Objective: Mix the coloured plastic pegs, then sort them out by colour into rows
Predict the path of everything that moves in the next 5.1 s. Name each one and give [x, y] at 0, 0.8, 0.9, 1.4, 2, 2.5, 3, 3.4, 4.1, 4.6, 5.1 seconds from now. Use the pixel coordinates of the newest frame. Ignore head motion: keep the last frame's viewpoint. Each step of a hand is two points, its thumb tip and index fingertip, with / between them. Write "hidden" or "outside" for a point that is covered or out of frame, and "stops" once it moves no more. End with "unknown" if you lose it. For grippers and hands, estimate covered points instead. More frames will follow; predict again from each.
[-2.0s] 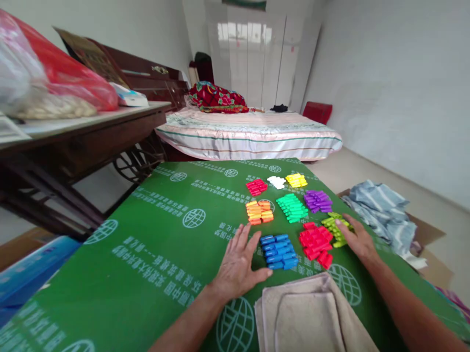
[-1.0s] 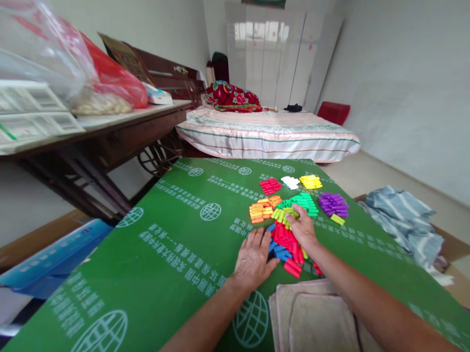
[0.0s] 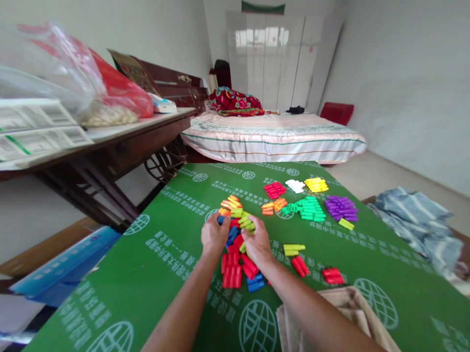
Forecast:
pile of coloured plastic pegs: [237, 240] [238, 241] [239, 238] [240, 238] [243, 234] [254, 225] [257, 217] [251, 224] [256, 224] [242, 235] [234, 243]
left hand: [227, 217]/[223, 216] [231, 208]/[226, 202] [234, 207]/[228, 202] [244, 201]/[241, 208] [247, 199]/[247, 200] [263, 189]/[259, 185] [272, 181]/[267, 178] [257, 176]/[251, 179] [274, 184]/[268, 191] [260, 186]/[252, 195] [231, 207]/[225, 218]
right hand: [244, 230]/[246, 217] [297, 200]/[308, 196] [293, 203]/[303, 199] [251, 224]/[254, 216] [298, 197]/[298, 187] [314, 205]/[312, 201] [295, 185]/[294, 178] [306, 178]/[306, 179] [273, 186]/[274, 185] [250, 191]/[251, 192] [234, 213]/[230, 211]

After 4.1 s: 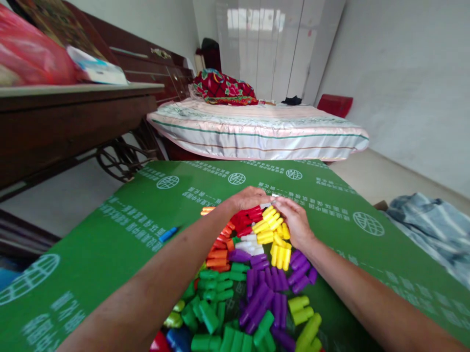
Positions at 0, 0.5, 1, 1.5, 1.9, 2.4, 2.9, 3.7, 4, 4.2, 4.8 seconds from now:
pile of coloured plastic pegs: [246, 274] [218, 323] outside [216, 333] [202, 348] outside [203, 349] [207, 336] [198, 339] [188, 351] outside
left hand: [275, 199]/[266, 206] [254, 208]/[242, 220] [197, 262]/[189, 274] [176, 267]/[177, 253] [160, 290]/[157, 266] outside outside outside outside outside outside
right hand: [274, 203]/[275, 200] [237, 221]/[239, 220] [201, 281]/[193, 272] [244, 270]/[244, 241] [191, 301]/[183, 287] [189, 246]/[195, 224] [209, 274]/[205, 272] outside/[281, 307] outside/[256, 286] [232, 347]/[228, 290] [170, 300]/[166, 264]

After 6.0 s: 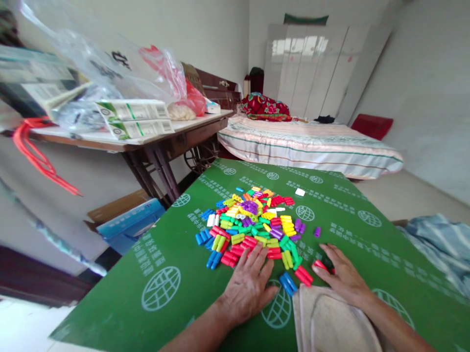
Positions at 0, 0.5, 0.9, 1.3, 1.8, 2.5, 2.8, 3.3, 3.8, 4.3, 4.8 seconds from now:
pile of coloured plastic pegs: [251, 228] [247, 224] stops
left hand: [276, 289]/[274, 262] [289, 275]/[286, 255] [271, 252]/[269, 241] [273, 267]/[270, 249] [239, 278]/[235, 254] [248, 257]/[247, 243] [246, 257]/[246, 244] [244, 259]/[244, 247] [201, 227]/[197, 224] [208, 216]/[208, 216] [199, 214]/[197, 208]
right hand: [317, 267]/[319, 246] [285, 233]/[284, 222] [275, 223]/[274, 213] [297, 221]/[299, 216] [295, 268]/[294, 246] [296, 269]/[287, 263] [285, 260]/[278, 259] [282, 245]/[275, 247] [280, 245]/[277, 249] [278, 240]/[276, 245] [296, 211]/[293, 210]

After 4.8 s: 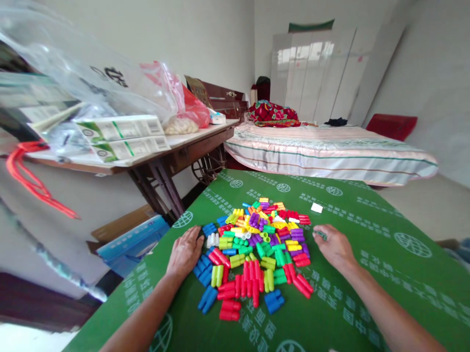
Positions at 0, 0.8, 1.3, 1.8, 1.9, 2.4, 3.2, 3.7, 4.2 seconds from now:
white plastic peg: [316, 208] [319, 221] [324, 227] [335, 242] [337, 244] [338, 242] [340, 242] stops
right hand: [316, 233]/[311, 231] [321, 225]/[317, 220] [329, 235]/[323, 221] [334, 244]/[334, 243] [334, 245]/[336, 241] [334, 244]/[339, 237] [339, 246]/[339, 238] [344, 249]/[340, 237] [347, 250]/[340, 239]

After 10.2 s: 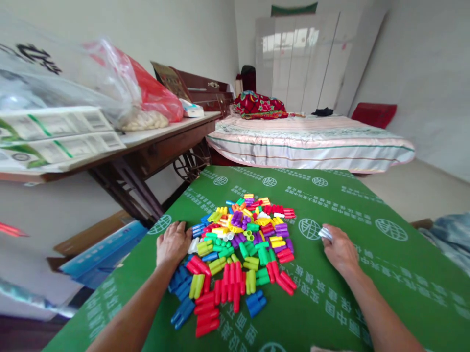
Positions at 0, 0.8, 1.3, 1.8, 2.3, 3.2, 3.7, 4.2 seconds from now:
white plastic peg: [325, 234] [313, 238] [312, 239] [313, 238] [313, 237] [344, 199] [351, 192] [352, 191]
right hand: [325, 237]/[321, 226] [315, 241]/[309, 232] [315, 242]/[310, 232] [314, 241]/[310, 233] [315, 240]/[309, 232] [352, 204]/[339, 198] [356, 198]/[347, 193] [326, 200]/[318, 192]

